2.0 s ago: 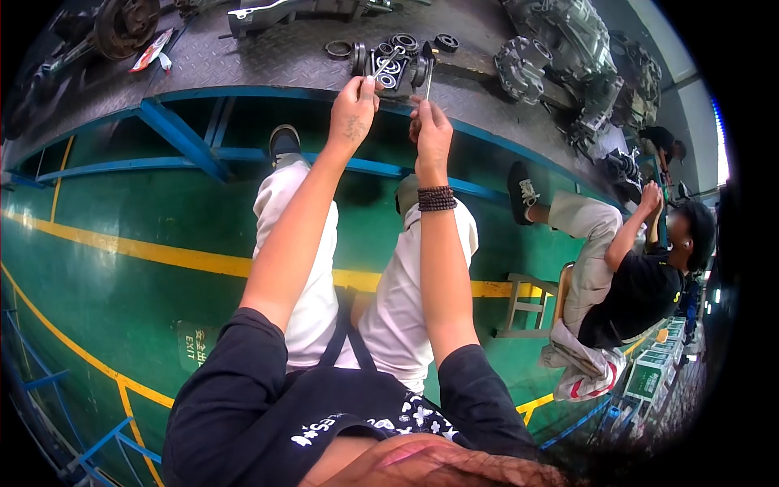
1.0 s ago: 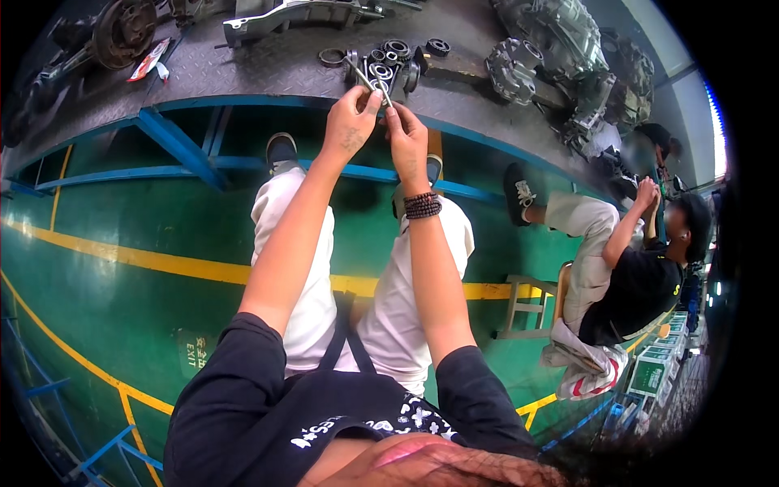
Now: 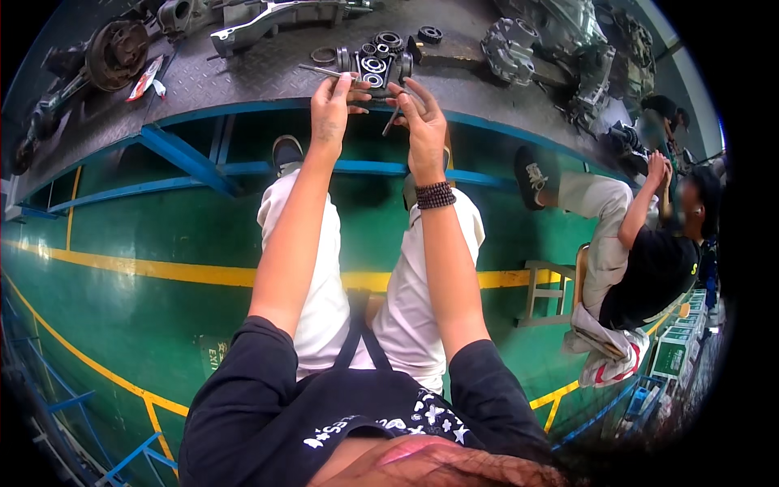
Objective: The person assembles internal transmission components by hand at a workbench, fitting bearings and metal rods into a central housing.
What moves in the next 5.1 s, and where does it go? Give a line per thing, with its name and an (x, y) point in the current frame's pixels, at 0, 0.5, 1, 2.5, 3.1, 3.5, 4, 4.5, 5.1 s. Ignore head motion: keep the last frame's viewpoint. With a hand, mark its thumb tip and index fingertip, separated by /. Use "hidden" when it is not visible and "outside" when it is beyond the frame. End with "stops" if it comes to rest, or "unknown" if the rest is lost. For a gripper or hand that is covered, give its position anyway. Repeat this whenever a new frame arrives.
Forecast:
thin metal rod: (331, 74) (337, 73) (336, 74) (330, 73) (343, 74) (351, 75) (356, 74) (387, 90) (389, 85)
thin metal rod: (393, 117) (405, 109) (403, 112) (386, 120) (440, 80) (435, 90) (421, 81) (397, 91) (409, 85)
right hand: (407, 92)/(405, 81) (415, 90)/(396, 84) (411, 96)/(391, 94) (385, 104)/(390, 100) (442, 94)/(433, 82) (430, 93)/(416, 91) (417, 93)/(404, 98) (404, 101)/(393, 110) (407, 100)/(400, 114)

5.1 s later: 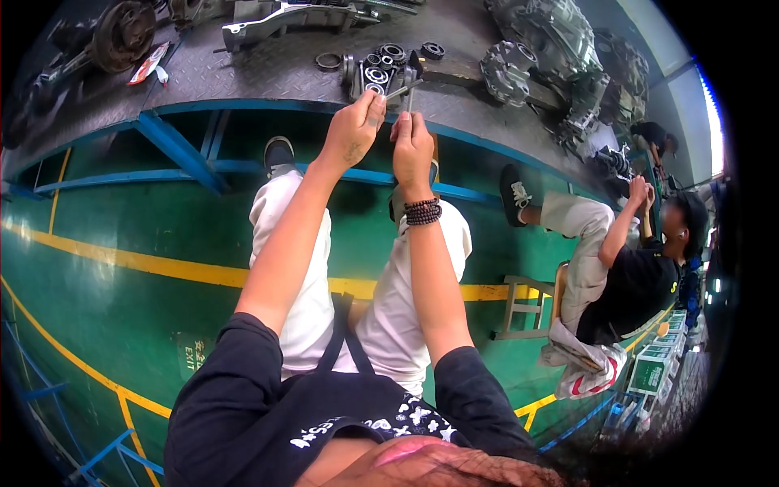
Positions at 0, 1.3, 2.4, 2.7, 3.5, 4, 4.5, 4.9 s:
thin metal rod: (392, 95) (383, 96) (363, 83) (364, 83) (372, 109) (376, 131) (378, 125) (376, 119)
thin metal rod: (410, 97) (396, 101) (405, 108) (402, 109) stops
left hand: (383, 95)/(379, 109) (378, 94)/(370, 109) (377, 90)/(383, 97) (382, 93)/(383, 93) (390, 105)/(389, 95) stops
right hand: (407, 111)/(399, 124) (396, 113)/(389, 103) (405, 107)/(396, 110) (399, 108)/(396, 106) stops

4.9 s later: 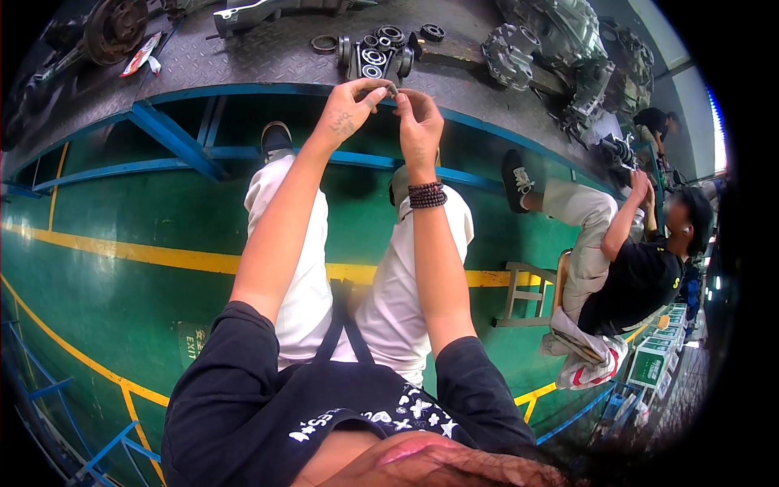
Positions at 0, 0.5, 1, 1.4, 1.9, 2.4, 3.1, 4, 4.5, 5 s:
thin metal rod: (374, 102) (374, 97) (372, 94) (371, 94) (370, 96) (367, 106) (350, 123) (361, 121) (363, 107) (365, 92)
thin metal rod: (396, 93) (397, 94) (394, 93) (397, 96) (395, 100) (395, 111) (382, 130) (380, 123) (377, 96) (382, 97)
left hand: (387, 88)/(390, 81) (386, 84)/(391, 79) (385, 88)/(386, 81) (387, 94)/(387, 82) (386, 96)/(385, 86) (382, 109)/(378, 102) (359, 124)/(358, 118) (363, 123)/(365, 114) (368, 78)/(372, 74) (340, 61)/(348, 58)
right hand: (402, 92)/(401, 91) (404, 91)/(401, 87) (399, 94)/(397, 89) (404, 96)/(400, 89) (400, 101)/(399, 93) (398, 111)/(395, 104) (379, 130)/(378, 118) (382, 119)/(384, 115) (377, 101)/(372, 95) (366, 100)/(375, 105)

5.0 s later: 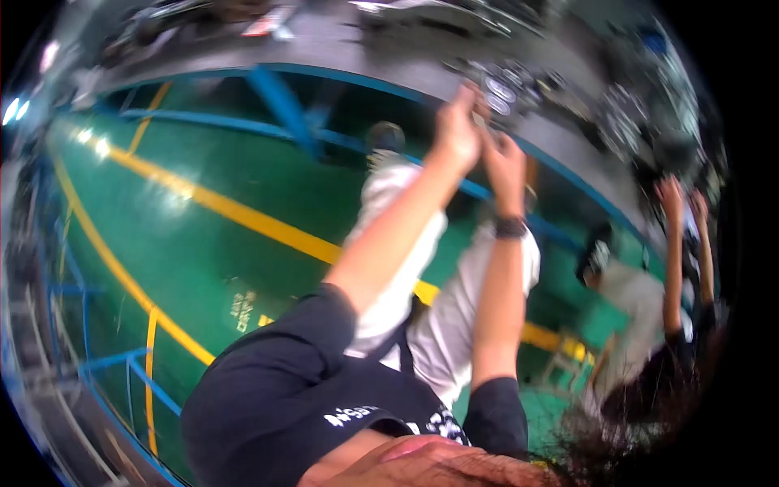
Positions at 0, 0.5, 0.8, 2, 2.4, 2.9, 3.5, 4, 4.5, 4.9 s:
thin metal rod: (482, 120) (487, 106) (472, 142) (468, 90) (432, 56) (445, 52) (451, 58) stops
thin metal rod: (497, 130) (502, 133) (501, 125) (518, 129) (539, 138) (537, 141) (535, 144) (535, 143) stops
left hand: (466, 83)/(473, 82) (485, 103)/(487, 101) (489, 120)/(493, 121) (474, 102)/(476, 98) (442, 61)/(450, 69) (448, 48)/(457, 69) (456, 57)/(461, 76) (456, 58)/(463, 76) stops
right hand: (482, 127)/(488, 134) (489, 127)/(483, 130) (486, 129)/(481, 131) (512, 136)/(515, 118) (533, 136)/(536, 126) (530, 140)/(531, 134) (531, 141)/(528, 137) (529, 141)/(526, 136) (525, 141)/(522, 134) (524, 141)/(522, 131)

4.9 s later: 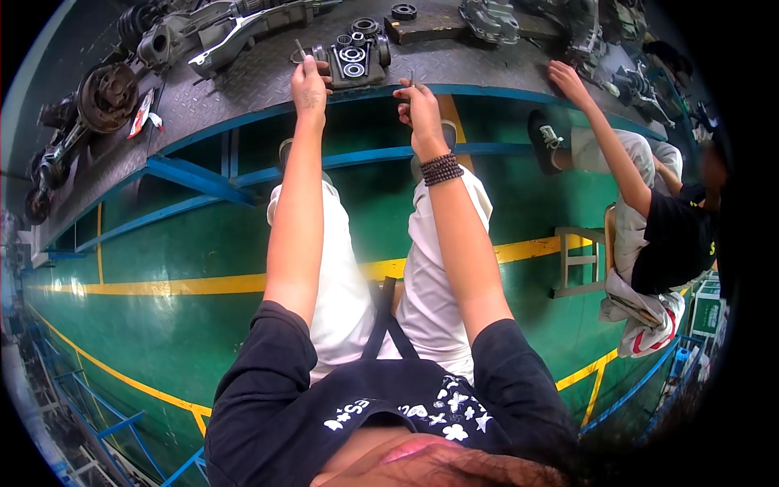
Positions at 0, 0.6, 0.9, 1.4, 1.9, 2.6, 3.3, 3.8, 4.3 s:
thin metal rod: (302, 52) (302, 51) (298, 54) (340, 67) (363, 80) (327, 63) (325, 63) (329, 67) (317, 69)
thin metal rod: (411, 82) (410, 81) (416, 85) (390, 76) (382, 73) (387, 70) (394, 59) (393, 61) (398, 55)
left hand: (308, 53)/(325, 62) (308, 52)/(326, 61) (305, 54)/(323, 65) (346, 74)/(358, 88) (365, 83)/(368, 76) (328, 70)/(337, 60) (326, 70)/(333, 64) (322, 68)/(334, 59) (317, 72)/(326, 67)
right hand: (405, 87)/(400, 78) (403, 87)/(399, 79) (405, 89)/(406, 74) (401, 77)/(385, 81) (387, 82)/(379, 76) (391, 84)/(381, 72) (399, 70)/(390, 71) stops

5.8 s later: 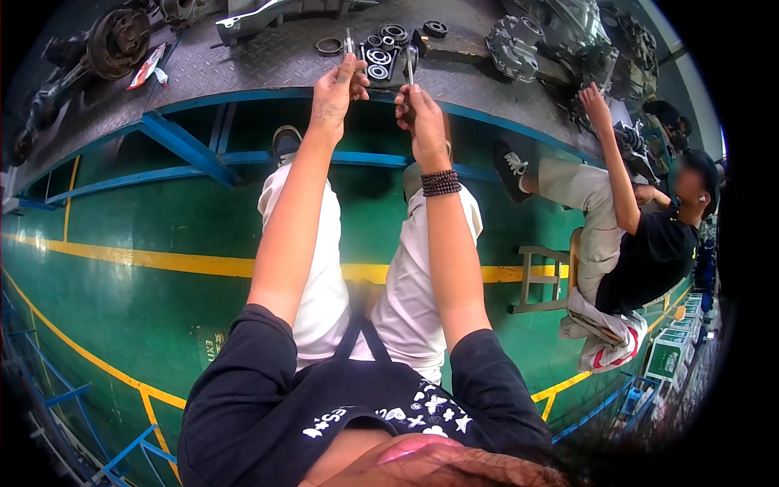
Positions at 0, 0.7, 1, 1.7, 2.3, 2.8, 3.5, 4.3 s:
thin metal rod: (410, 69) (426, 63) (433, 64) (427, 64) (424, 64) (420, 66) (417, 69) (411, 72)

